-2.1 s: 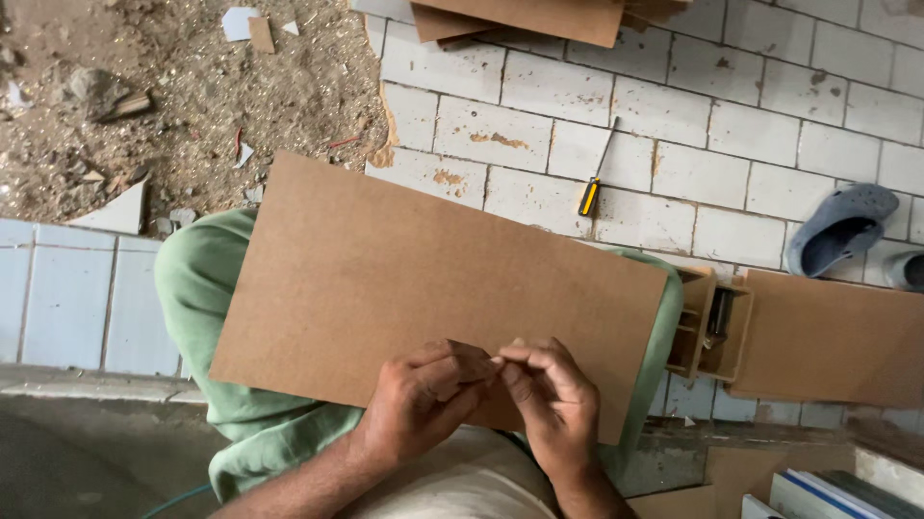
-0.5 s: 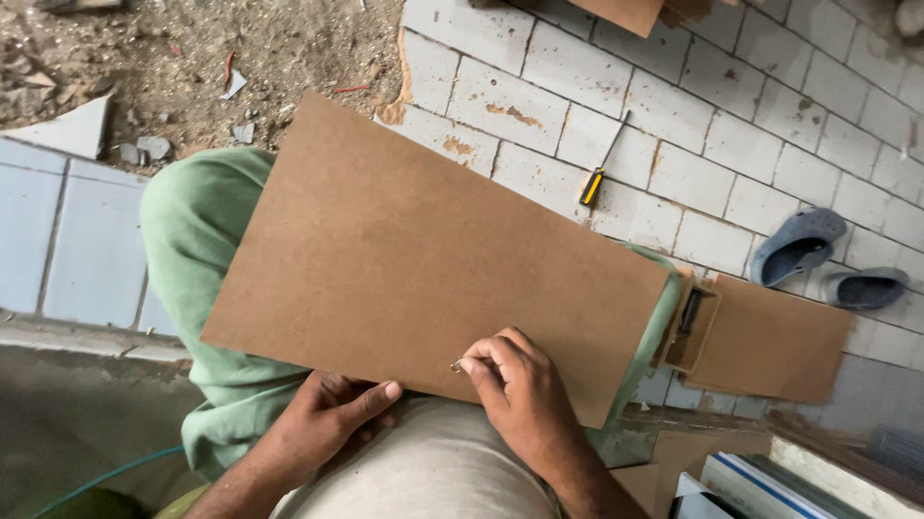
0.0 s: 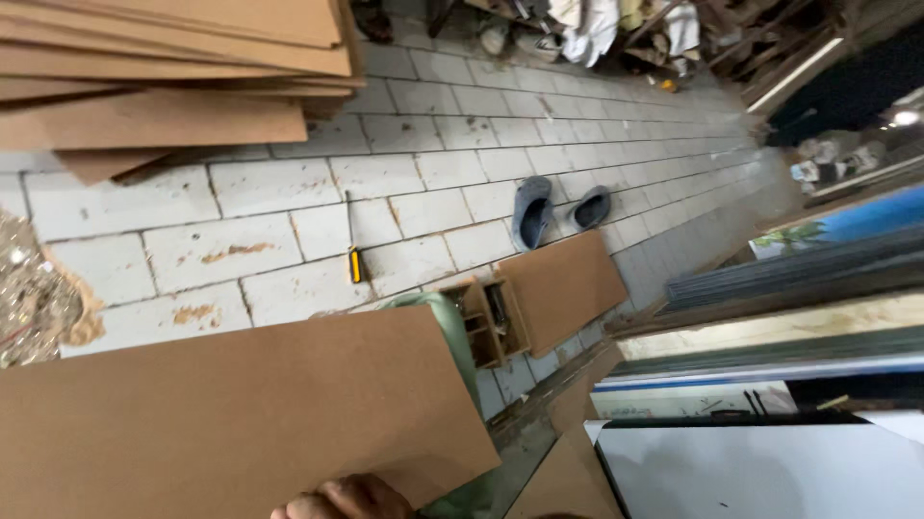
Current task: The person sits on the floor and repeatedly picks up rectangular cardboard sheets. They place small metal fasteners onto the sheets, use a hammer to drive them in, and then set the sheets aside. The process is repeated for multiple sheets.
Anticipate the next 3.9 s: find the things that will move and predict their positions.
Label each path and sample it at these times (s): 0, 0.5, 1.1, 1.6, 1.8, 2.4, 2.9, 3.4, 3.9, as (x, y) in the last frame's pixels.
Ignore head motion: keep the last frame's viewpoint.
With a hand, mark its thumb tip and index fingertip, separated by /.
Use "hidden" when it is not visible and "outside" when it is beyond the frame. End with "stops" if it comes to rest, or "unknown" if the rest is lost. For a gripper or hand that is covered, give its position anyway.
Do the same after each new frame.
brown rectangular cardboard sheet: (231, 425) (364, 158) (82, 281) (173, 298) (172, 298) (82, 357) outside outside outside
yellow and black screwdriver: (354, 245) hidden hidden hidden hidden (381, 410) (346, 437) (340, 431) (329, 437)
small metal fastener: (288, 463) (427, 262) (167, 362) (186, 369) (186, 379) (168, 380) (157, 401) (158, 389) (164, 392)
right hand: (273, 506)/(292, 508) (449, 258)/(444, 289) (246, 398)/(224, 352) (295, 262)/(304, 238) (276, 264)/(285, 241) (380, 443)/(362, 410) (352, 480)/(324, 457) (337, 490)/(311, 450) (341, 492)/(309, 465)

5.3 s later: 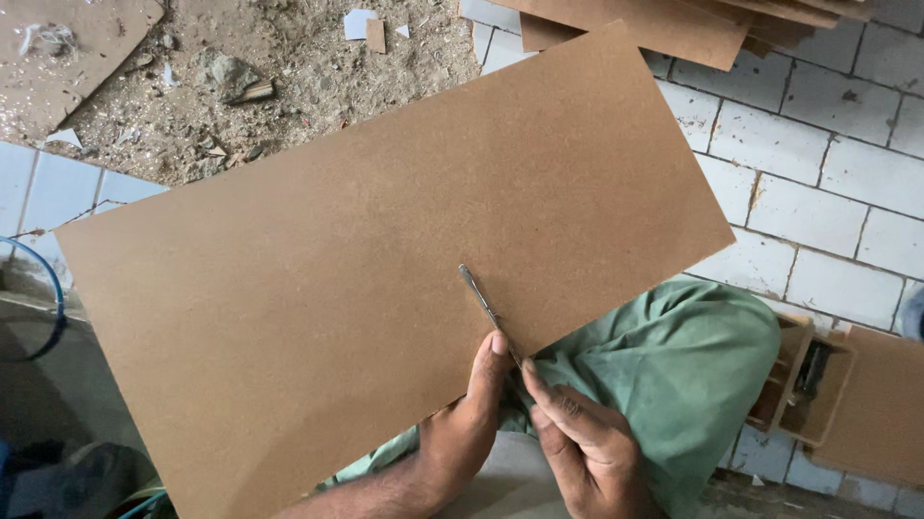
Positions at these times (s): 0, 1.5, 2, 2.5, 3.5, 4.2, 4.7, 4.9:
brown rectangular cardboard sheet: (397, 259) (503, 120) (500, 109) (495, 110) (521, 125) outside outside outside
yellow and black screwdriver: (508, 346) (685, 205) stops
wooden-handled hammer: hidden (550, 256) (534, 179) (527, 181) (507, 321) stops
left hand: (496, 347)/(502, 348) (509, 170)/(495, 187) (487, 167)/(457, 116) (470, 152)/(449, 111) (433, 164)/(380, 140) (425, 175)/(411, 138) (433, 186)/(426, 170) (440, 201)/(433, 184)
right hand: (540, 415)/(524, 372) (537, 236)/(547, 246) (523, 170)/(540, 181) (516, 176)/(533, 181) (558, 279)/(563, 271) (671, 91)/(662, 85) (504, 183)/(503, 183) (566, 231)/(567, 225)

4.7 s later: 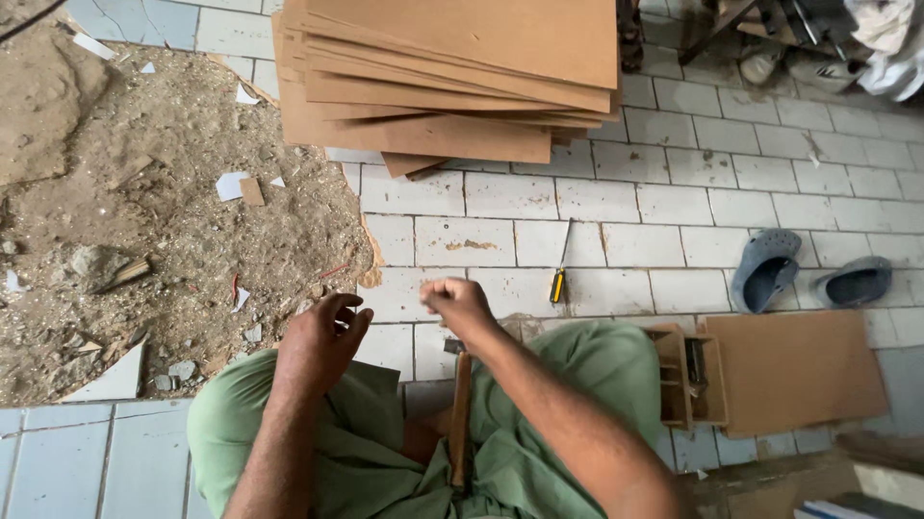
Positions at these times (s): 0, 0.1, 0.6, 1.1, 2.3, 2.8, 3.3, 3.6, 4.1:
brown rectangular cardboard sheet: (791, 371) (791, 371) (791, 371) (806, 374) (506, 314) (534, 302) (749, 298) (524, 323) (455, 405)
left hand: (369, 314)/(357, 301) (378, 325)/(366, 311) (375, 350)/(361, 335) (372, 350)/(357, 335) (490, 443)/(480, 427) (433, 450)/(431, 419) (540, 455)/(504, 403) outside/(567, 470) (495, 494)/(492, 488)
right hand: (427, 290)/(426, 290) (491, 316)/(490, 310) (751, 409)/(784, 399) (774, 433)/(776, 429) (730, 442)/(712, 409) (738, 475)/(736, 428) (808, 433)/(795, 424) (620, 427)/(607, 407) (667, 515)/(641, 516)

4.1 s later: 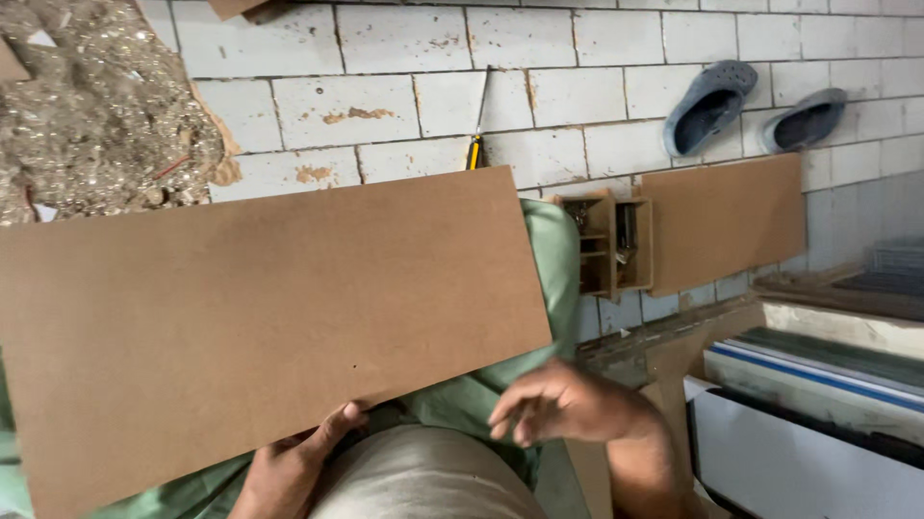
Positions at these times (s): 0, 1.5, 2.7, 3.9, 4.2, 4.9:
brown rectangular cardboard sheet: (274, 324) (275, 333) (275, 333) (275, 333) (275, 333) (237, 331)
small metal fastener: hidden (511, 393) (378, 392) (384, 430) (376, 442) (351, 389)
left hand: (349, 410)/(352, 401) (497, 452)/(488, 409) (369, 412)/(375, 401) (368, 446)/(361, 436) (360, 475)/(347, 469) (316, 444)/(309, 450)
right hand: (527, 412)/(508, 411) (536, 382)/(529, 373) (564, 226)/(561, 219) (401, 443)/(400, 433) (392, 450)/(392, 430) (362, 385)/(356, 378)

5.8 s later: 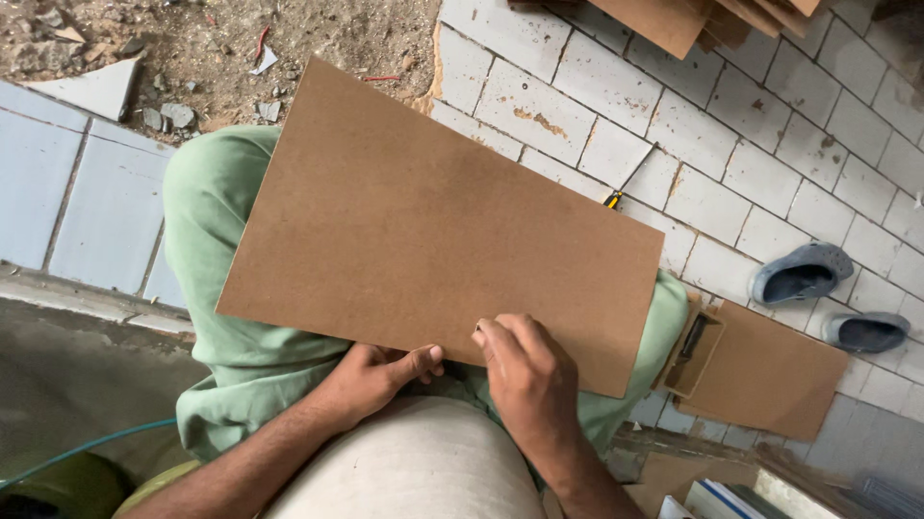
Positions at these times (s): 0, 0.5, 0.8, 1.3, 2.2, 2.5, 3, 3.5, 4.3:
brown rectangular cardboard sheet: (440, 238) (770, 176) (574, 155) (440, 137) (509, 146) (481, 122) (484, 139) (461, 138) (439, 137)
yellow and black screwdriver: (625, 183) hidden hidden hidden hidden (729, 332) (538, 350) (517, 349) (505, 340)
small metal fastener: (478, 327) (493, 299) (503, 281) (520, 247) (475, 250) (458, 234) (465, 241) (464, 244) (454, 238)
left hand: (435, 351)/(437, 361) (529, 422)/(532, 402) (573, 393)/(554, 309) (505, 282)/(487, 267) (460, 279)/(437, 248) (442, 265)/(431, 242) (456, 265)/(446, 249) (458, 266)/(464, 276) (447, 262)/(465, 281)
right hand: (472, 343)/(486, 324) (699, 315)/(693, 323) (640, 316)/(635, 288) (532, 310)/(521, 286) (615, 162)/(614, 164) (696, 336)/(699, 320) (556, 410)/(562, 367) (527, 406)/(531, 377) (512, 399)/(510, 366)

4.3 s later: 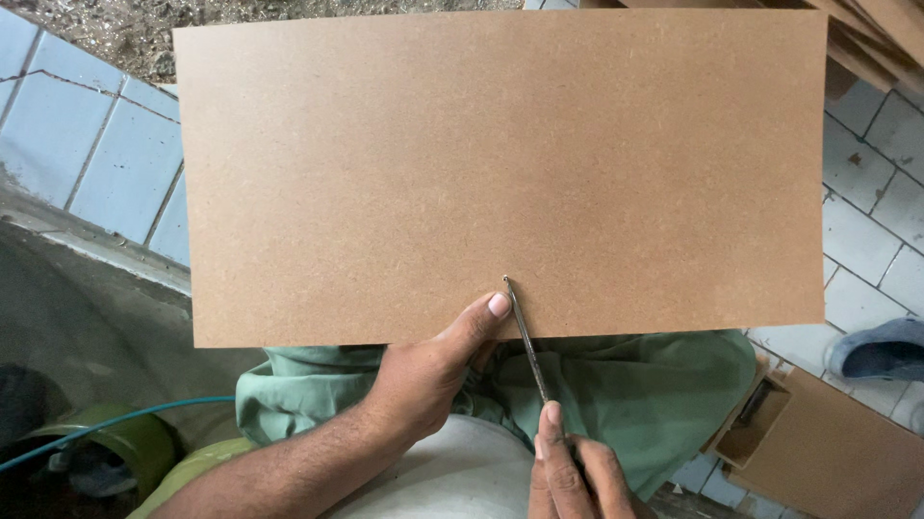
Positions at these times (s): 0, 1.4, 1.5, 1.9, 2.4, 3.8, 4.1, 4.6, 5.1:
brown rectangular cardboard sheet: (502, 176) (534, 228) (553, 229) (546, 220) (516, 181) (572, 91) (570, 83) (569, 82) (564, 101)
yellow and black screwdriver: (541, 382) (535, 369) (588, 368) (560, 372) (801, 334) (677, 268) stops
wooden-handled hammer: (541, 357) (541, 357) (541, 357) (541, 357) (541, 357) (618, 166) (616, 154) (584, 157) (539, 295)
small metal fastener: (505, 278) (550, 342) (555, 338) (563, 327) (540, 266) (569, 138) (569, 138) hidden hidden
left hand: (495, 300)/(510, 320) (524, 365)/(521, 346) (530, 362)/(523, 345) (545, 348)/(536, 331) (518, 282)/(505, 271) (525, 138)/(511, 90) (524, 131)/(512, 81) (522, 131)/(510, 80) (496, 117)/(467, 100)
right hand: (542, 445)/(545, 414) (572, 434)/(575, 393) (604, 442)/(611, 401) (599, 441)/(611, 400) (785, 386)/(811, 361) (598, 155)/(609, 169) (599, 136)/(605, 154) (572, 144)/(588, 155) (556, 263)/(584, 240)

